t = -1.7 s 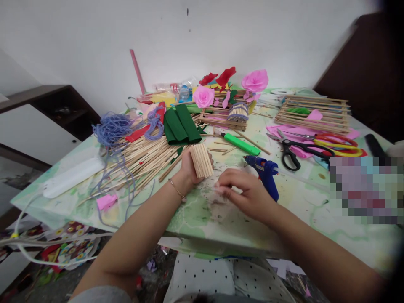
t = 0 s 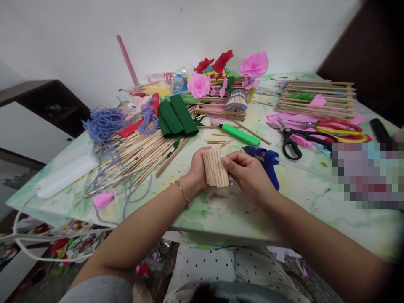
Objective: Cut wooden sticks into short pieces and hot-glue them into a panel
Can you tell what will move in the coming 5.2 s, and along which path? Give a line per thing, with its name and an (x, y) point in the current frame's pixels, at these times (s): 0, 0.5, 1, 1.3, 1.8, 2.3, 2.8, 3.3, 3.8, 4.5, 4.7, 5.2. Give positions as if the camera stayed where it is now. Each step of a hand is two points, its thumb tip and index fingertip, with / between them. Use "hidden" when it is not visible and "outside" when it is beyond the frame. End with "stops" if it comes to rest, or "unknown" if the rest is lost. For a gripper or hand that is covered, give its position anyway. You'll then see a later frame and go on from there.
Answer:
panel of glued wooden sticks: (215, 167) (211, 164) (207, 161) (211, 163) (211, 166) (212, 166) (212, 166) (205, 158) (201, 149) (194, 147) (207, 129) (308, 45)
right hand: (222, 159)/(223, 165) (239, 154)/(234, 152) (223, 164)/(229, 159) (218, 165)/(218, 166) (219, 166)/(220, 172) (220, 165)/(221, 174) (220, 166)/(222, 175) (239, 171)/(235, 178) (326, 132)/(326, 148) (275, 110)/(281, 122) (264, 112)/(256, 107) (303, 84)/(283, 71)

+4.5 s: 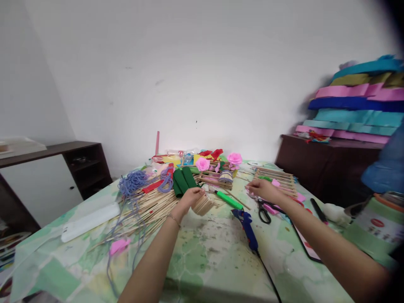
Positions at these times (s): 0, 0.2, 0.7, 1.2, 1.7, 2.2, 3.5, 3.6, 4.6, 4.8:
panel of glued wooden sticks: (202, 205) (212, 195) (242, 173) (232, 176) (244, 183) (242, 192) stops
blue hot glue gun: (246, 225) (246, 225) (246, 225) (246, 225) (246, 225) (246, 225) (246, 225) (246, 225) (291, 208) (284, 195)
left hand: (209, 190)/(205, 196) (220, 182)/(216, 188) (228, 164)/(225, 166) (230, 173)/(229, 176) (224, 173)/(224, 177) (206, 167)/(207, 172) (192, 156)/(194, 158) (193, 156)/(194, 158) (198, 158)/(199, 159) (198, 158)/(199, 160)
right hand: (244, 188)/(249, 194) (236, 190)/(234, 186) (248, 181)/(242, 174) (242, 178)/(237, 174) (247, 179)/(244, 177) (244, 185)/(242, 184) unknown

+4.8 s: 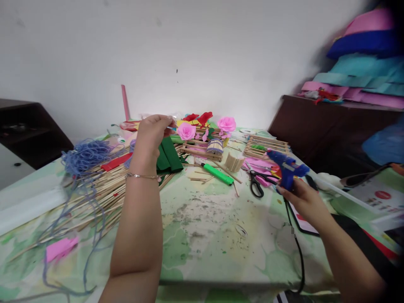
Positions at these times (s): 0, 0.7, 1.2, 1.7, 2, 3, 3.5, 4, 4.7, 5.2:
blue hot glue gun: (288, 169) (260, 188) (263, 191) stops
small bundle of purple yarn strands: (136, 153) (136, 153) (136, 153) (136, 153) (136, 153) (136, 153) (136, 153) (136, 153) (136, 150) (128, 148)
green utility knife: (218, 173) (218, 173) (218, 173) (218, 173) (214, 172) (206, 168) (214, 172) stops
bunch of short wooden stick pieces: (201, 178) (201, 178) (201, 178) (196, 172) (191, 171) hidden hidden hidden hidden hidden
left hand: (173, 120)/(174, 122) (238, 183)/(230, 184) (221, 191)/(222, 194) (193, 175)/(191, 174) (190, 173)/(193, 172) (137, 149)/(134, 143) (206, 173)/(212, 153) (204, 168)/(203, 172) (138, 156)/(137, 156) (138, 149)/(143, 147)
right hand: (277, 191)/(278, 189) (256, 203)/(260, 203) (264, 226)/(271, 206) (224, 198)/(225, 188) (217, 180)/(219, 174) (205, 171)/(204, 164) unknown

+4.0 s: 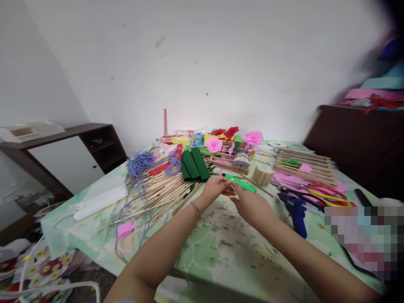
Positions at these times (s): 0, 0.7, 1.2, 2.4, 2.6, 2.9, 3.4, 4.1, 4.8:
small bundle of purple yarn strands: (174, 162) (174, 159) (173, 158) (217, 197) (220, 199) (220, 200) (238, 214) (240, 213) (234, 229)
left hand: (232, 179)/(231, 182) (176, 164)/(175, 164) (181, 159)/(182, 158) (247, 211)/(261, 204) (247, 210)/(262, 206) (249, 213)/(263, 211) (252, 206)/(252, 204) (234, 182)/(230, 183) (205, 166)/(206, 167)
right hand: (235, 198)/(235, 194) (252, 246)/(255, 257) (248, 217)/(244, 215) (258, 203)/(257, 198) (260, 203)/(258, 198) (259, 203)/(257, 200) (255, 210)/(248, 205) (248, 217)/(247, 231) (251, 269)/(274, 284)

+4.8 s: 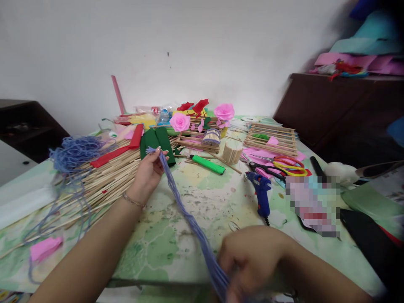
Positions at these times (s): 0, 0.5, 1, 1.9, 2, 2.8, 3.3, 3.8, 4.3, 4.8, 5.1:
small bundle of purple yarn strands: (191, 221) (194, 234) (195, 233) (195, 232) (195, 232) (195, 232) (196, 231) stops
left hand: (162, 150)/(162, 150) (215, 190)/(213, 184) (214, 186)/(217, 189) (210, 184)/(213, 182) (211, 188)/(213, 183) (209, 189)/(210, 186) (205, 184)/(205, 181) (208, 186)/(209, 185) (208, 186)/(210, 185) stops
right hand: (203, 270)/(229, 276) (208, 200)/(206, 186) (209, 198)/(208, 200) (211, 195)/(209, 194) (212, 194)/(210, 194) (221, 188)/(220, 188) (234, 184)/(227, 178) (215, 204)/(204, 198) (221, 185)/(213, 198) (226, 201)/(222, 194) (216, 201)/(214, 191)

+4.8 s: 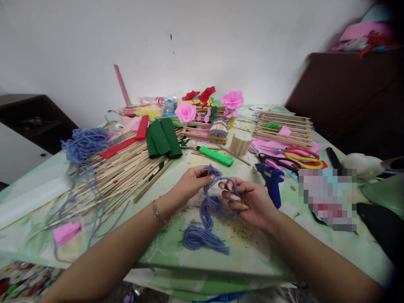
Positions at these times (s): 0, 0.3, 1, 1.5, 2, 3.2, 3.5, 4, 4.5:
left hand: (220, 178)/(219, 175) (219, 180)/(218, 176) (222, 180)/(216, 181) (219, 184)/(218, 185) (222, 183)/(217, 185) (223, 182)/(226, 185) (221, 181)/(224, 184) (221, 179)/(223, 184) (224, 180)/(222, 180)
right hand: (236, 193)/(232, 185) (226, 192)/(223, 183) (224, 193)/(225, 190) (220, 194)/(226, 194) (227, 190)/(231, 193) (226, 193)/(227, 193) (227, 193)/(228, 192) (228, 187)/(228, 191) (225, 188)/(229, 193)

